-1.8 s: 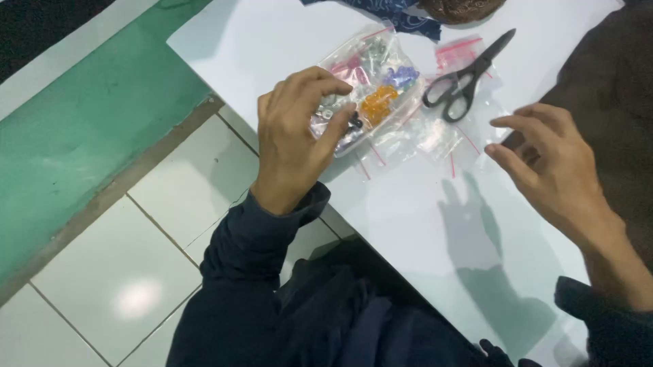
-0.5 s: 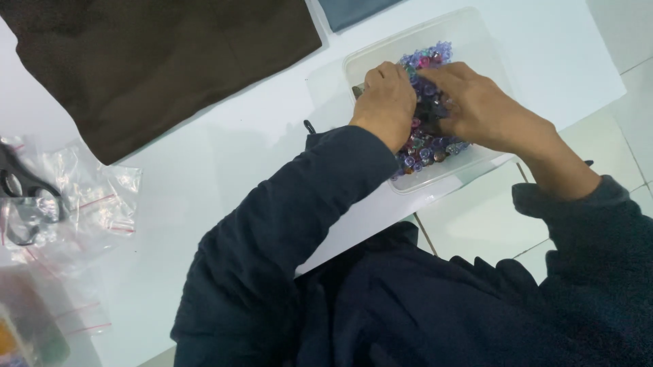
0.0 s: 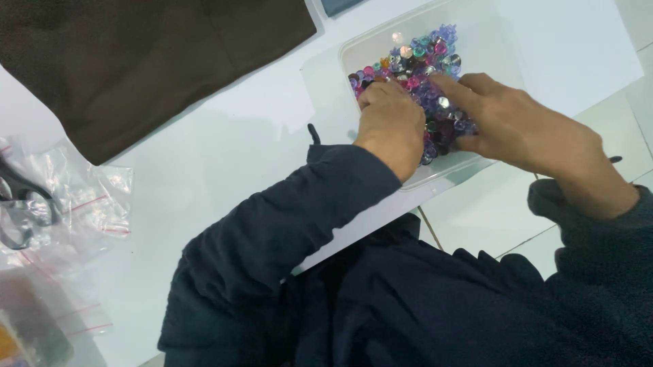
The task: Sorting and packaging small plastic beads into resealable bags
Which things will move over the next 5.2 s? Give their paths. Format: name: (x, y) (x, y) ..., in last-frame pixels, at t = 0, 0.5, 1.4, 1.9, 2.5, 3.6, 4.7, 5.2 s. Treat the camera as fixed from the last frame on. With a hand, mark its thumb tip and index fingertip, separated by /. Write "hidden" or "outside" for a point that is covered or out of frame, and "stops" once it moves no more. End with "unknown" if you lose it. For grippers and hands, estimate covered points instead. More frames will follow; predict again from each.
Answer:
left hand: (396, 117)/(381, 107) (412, 96)/(417, 68) (444, 66)/(456, 63) (415, 82)/(430, 73) (400, 82)/(404, 87) (255, 176)/(251, 177) (401, 94)/(402, 106) (353, 145)/(345, 142)
right hand: (459, 148)/(432, 75) (442, 94)/(429, 52) (473, 67)/(457, 45) (452, 92)/(452, 88) (439, 94)/(428, 72) (255, 175)/(248, 170) (448, 114)/(434, 113) (355, 143)/(354, 128)

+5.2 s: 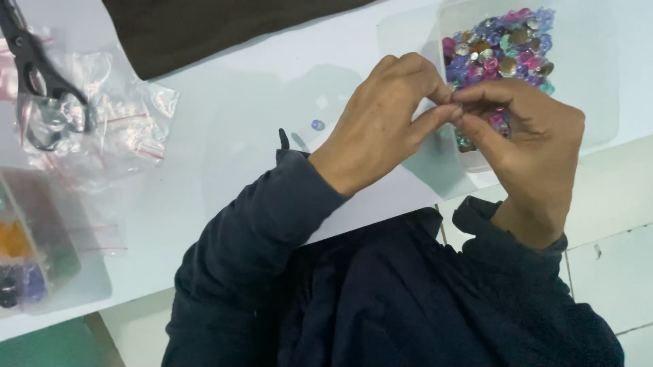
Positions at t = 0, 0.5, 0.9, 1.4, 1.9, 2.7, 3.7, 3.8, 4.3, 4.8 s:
translucent purple bead: (455, 104) (334, 125) (328, 119) (328, 104) stops
translucent purple bead: hidden hidden hidden hidden hidden (477, 95) (330, 107) (330, 108) (330, 114) (330, 114)
left hand: (457, 110)/(448, 105) (312, 130)/(308, 109) (315, 130)/(314, 111) (457, 93)/(463, 80) (480, 65)/(484, 76) (472, 91)/(462, 91) (323, 125)/(323, 98) (329, 128)/(325, 92) (475, 68)/(477, 77) (483, 51)/(482, 60)
right hand: (453, 110)/(460, 93) (331, 134)/(325, 122) (328, 132)/(322, 111) (480, 95)/(482, 91) (539, 91)/(521, 78) (480, 93)/(489, 78) (340, 121)/(329, 101) (348, 125)/(339, 107) (505, 75)/(502, 76) (525, 82)/(506, 79)

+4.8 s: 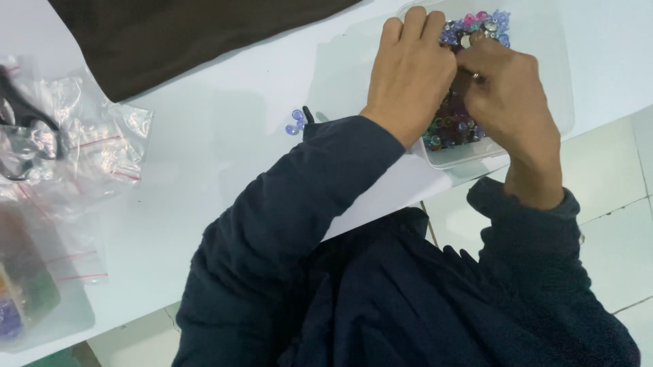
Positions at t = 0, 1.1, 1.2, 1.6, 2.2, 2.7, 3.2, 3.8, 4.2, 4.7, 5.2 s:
translucent purple bead: hidden hidden hidden hidden hidden (348, 112) (308, 119) (308, 114) (308, 110) (308, 110) hidden
left hand: (438, 58)/(437, 66) (287, 129)/(291, 123) (297, 129)/(298, 122) (411, 87)/(418, 95) (415, 73)/(428, 61) (338, 120)/(334, 118) (291, 125)/(295, 116) (326, 87)/(335, 74) (439, 78)/(442, 84) (430, 78)/(431, 85) (323, 121)/(326, 127)
right hand: (478, 84)/(461, 83) (310, 127)/(301, 113) (317, 130)/(306, 116) (452, 89)/(443, 71) (454, 80)/(433, 68) (343, 110)/(340, 103) (309, 119)/(299, 108) (375, 152)/(363, 138) (448, 88)/(454, 89) (450, 82)/(449, 66) (324, 126)/(321, 115)

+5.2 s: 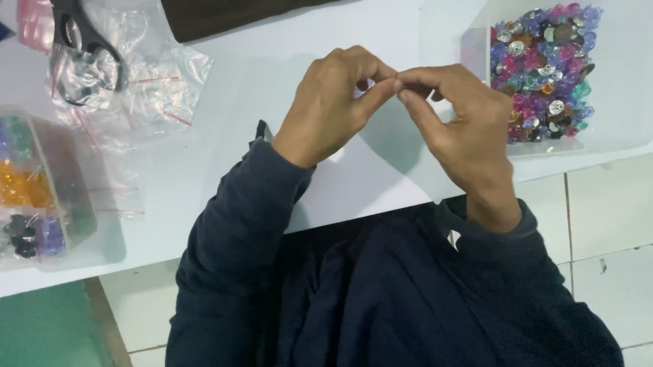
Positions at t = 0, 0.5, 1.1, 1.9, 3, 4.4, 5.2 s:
left hand: (400, 83)/(398, 92) (356, 99)/(367, 69) (525, 30)/(521, 42) (488, 65)/(469, 68) (506, 32)/(504, 44) (356, 100)/(362, 86) (540, 53)/(562, 60)
right hand: (400, 89)/(401, 77) (381, 101)/(381, 86) (529, 62)/(538, 56) (481, 59)/(495, 53) (527, 61)/(532, 55) (372, 98)/(366, 91) (604, 51)/(597, 39)

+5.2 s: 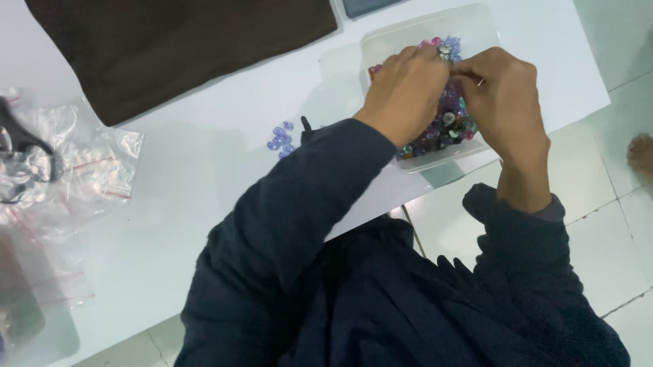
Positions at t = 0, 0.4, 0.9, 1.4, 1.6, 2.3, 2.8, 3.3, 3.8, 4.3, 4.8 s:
translucent purple bead: hidden hidden hidden hidden hidden hidden hidden hidden hidden (424, 108) (294, 142)
left hand: (417, 84)/(434, 86) (427, 74)/(433, 76) (419, 77)/(424, 80) (416, 87)/(423, 83) (403, 81)/(412, 85) (369, 132)/(369, 124) (391, 109)/(398, 96) (414, 108)/(419, 112) (411, 104)/(414, 109) (416, 107)/(421, 104) (289, 142)/(289, 146)
right hand: (459, 76)/(451, 68) (464, 89)/(465, 97) (452, 98)/(442, 95) (451, 89)/(440, 84) (441, 101)/(431, 93) (377, 124)/(373, 108) (438, 79)/(428, 71) (457, 115)/(446, 121) (448, 118)/(451, 115) (429, 115)/(426, 107) (300, 141)/(294, 136)

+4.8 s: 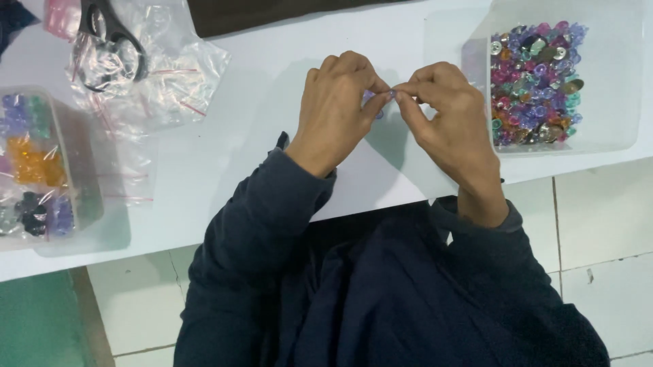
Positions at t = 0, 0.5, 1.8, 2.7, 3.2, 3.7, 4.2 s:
bunch of purple beads: (360, 95) (360, 95) (360, 95) (374, 100) (377, 108) (375, 109) (355, 130)
left hand: (386, 94)/(383, 98) (381, 89)/(388, 83) (545, 77)/(540, 63) (377, 131)/(372, 75) (370, 124)/(372, 95) (375, 123)/(375, 97) (279, 113)/(273, 93)
right hand: (401, 94)/(395, 88) (406, 102)/(401, 88) (561, 81)/(565, 67) (390, 97)/(385, 69) (378, 120)/(376, 91) (374, 121)/(376, 91) (365, 112)/(360, 101)

